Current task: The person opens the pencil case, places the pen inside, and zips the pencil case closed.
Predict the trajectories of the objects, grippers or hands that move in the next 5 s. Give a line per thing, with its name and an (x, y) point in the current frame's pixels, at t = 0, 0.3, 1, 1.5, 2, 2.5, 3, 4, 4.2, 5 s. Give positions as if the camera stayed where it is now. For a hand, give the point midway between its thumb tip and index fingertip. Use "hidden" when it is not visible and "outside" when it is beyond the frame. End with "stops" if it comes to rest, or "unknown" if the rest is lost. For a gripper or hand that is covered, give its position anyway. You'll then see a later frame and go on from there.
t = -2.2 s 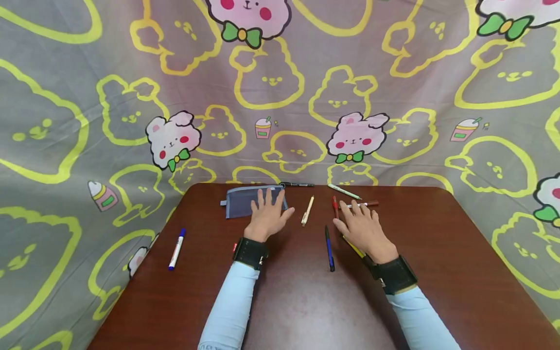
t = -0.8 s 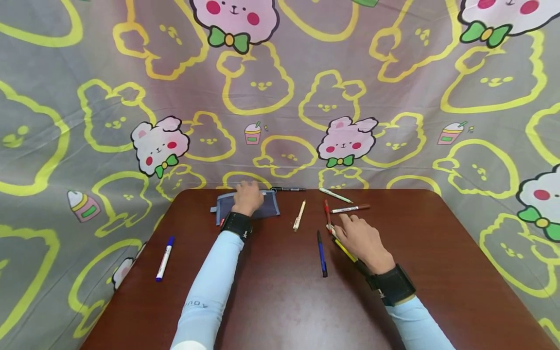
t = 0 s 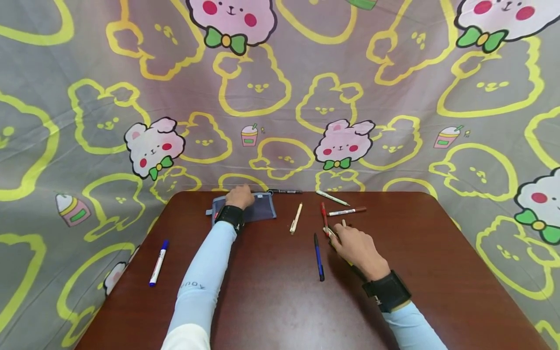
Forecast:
blue mesh pencil case: (248, 207) (249, 207) (248, 212) (244, 217) (243, 216) (247, 217) (248, 221) (258, 229) (260, 229) (264, 232)
blue and black pen: (318, 257) (318, 257) (318, 257) (318, 257) (318, 257) (320, 263) (323, 263) (305, 241) (297, 233) (272, 222)
left hand: (248, 194) (249, 200) (251, 200) (250, 198) (251, 208) (243, 197) (241, 215) (252, 218) (254, 218) (260, 219)
right hand: (335, 239) (334, 241) (331, 239) (323, 244) (319, 247) (317, 249) (319, 250) (301, 230) (295, 220) (272, 213)

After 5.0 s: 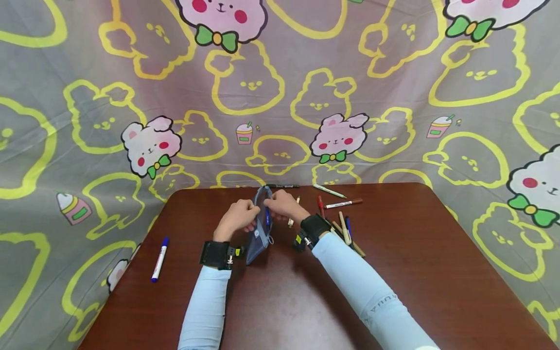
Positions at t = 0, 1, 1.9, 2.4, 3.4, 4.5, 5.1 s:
cream pen: (291, 220) (291, 220) (291, 220) (291, 215) (295, 212) (274, 206) (264, 214)
right hand: (268, 208) (284, 197) (297, 204) (295, 209) (295, 212) (275, 205) (270, 207)

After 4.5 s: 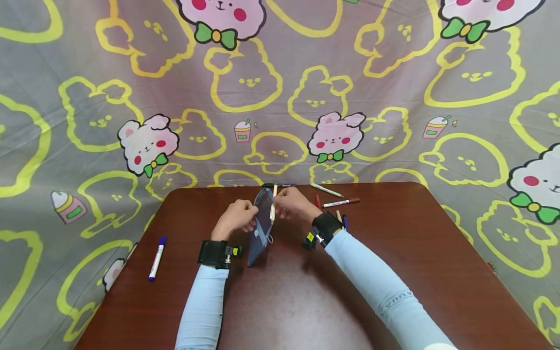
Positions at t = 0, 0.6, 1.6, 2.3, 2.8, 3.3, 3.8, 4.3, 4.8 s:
cream pen: (273, 204) (264, 212) hidden hidden hidden hidden hidden hidden hidden
red pen: (318, 202) (318, 202) (318, 202) (318, 202) (317, 201) (316, 201) (313, 200) (295, 203) (272, 201)
blue and black pen: (345, 222) (345, 222) hidden hidden hidden hidden (372, 224) (374, 232) (374, 232)
right hand: (273, 204) (268, 206) (296, 204) (317, 207) (318, 207) (318, 207) (315, 205) (293, 200) (272, 202)

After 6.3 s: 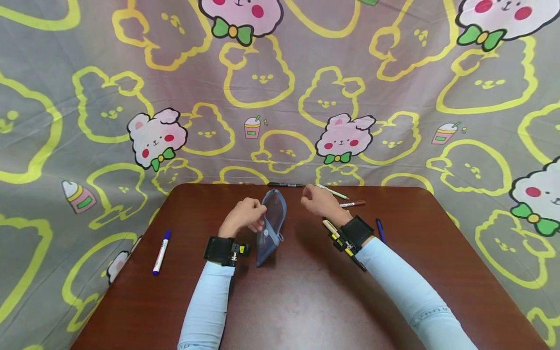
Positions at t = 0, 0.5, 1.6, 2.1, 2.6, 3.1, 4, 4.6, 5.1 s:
beige pen: (352, 230) (352, 230) (352, 230) (352, 230) (349, 222) (337, 213) (284, 216) (267, 221) (264, 216)
right hand: (303, 198) (320, 206) (346, 219) (349, 220) (345, 217) (332, 208) (280, 205) (275, 202) (300, 201)

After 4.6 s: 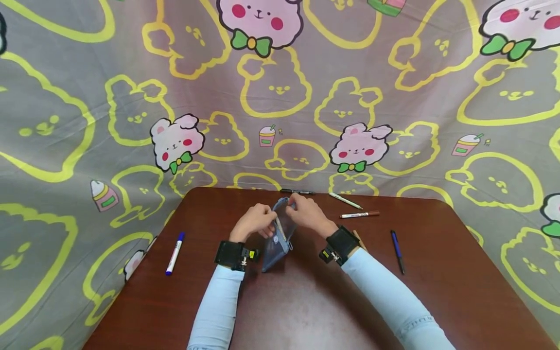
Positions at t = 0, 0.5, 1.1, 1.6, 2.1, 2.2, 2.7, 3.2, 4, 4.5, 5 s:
mustard brown pen: (358, 237) (358, 237) (358, 237) (358, 237) (358, 237) (358, 237) (364, 253) (363, 250) (325, 225) (315, 222) (302, 225)
right hand: (288, 208) (313, 208) (338, 216) (355, 222) (358, 233) (359, 233) (357, 237) (354, 231) (321, 216) (308, 212) (295, 211)

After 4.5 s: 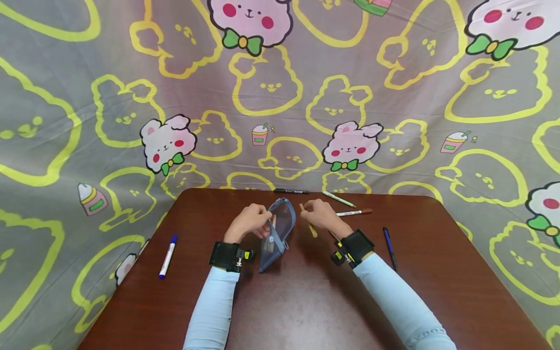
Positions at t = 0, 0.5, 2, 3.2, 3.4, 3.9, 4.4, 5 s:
mustard brown pen: (309, 221) (296, 224) (274, 224) stops
blue and black pen: (390, 248) (390, 248) (390, 248) (390, 248) (390, 248) (390, 248) (378, 249) hidden
right hand: (302, 211) (289, 210) (302, 210) (342, 223) (349, 226) (374, 228) (384, 237) (381, 236)

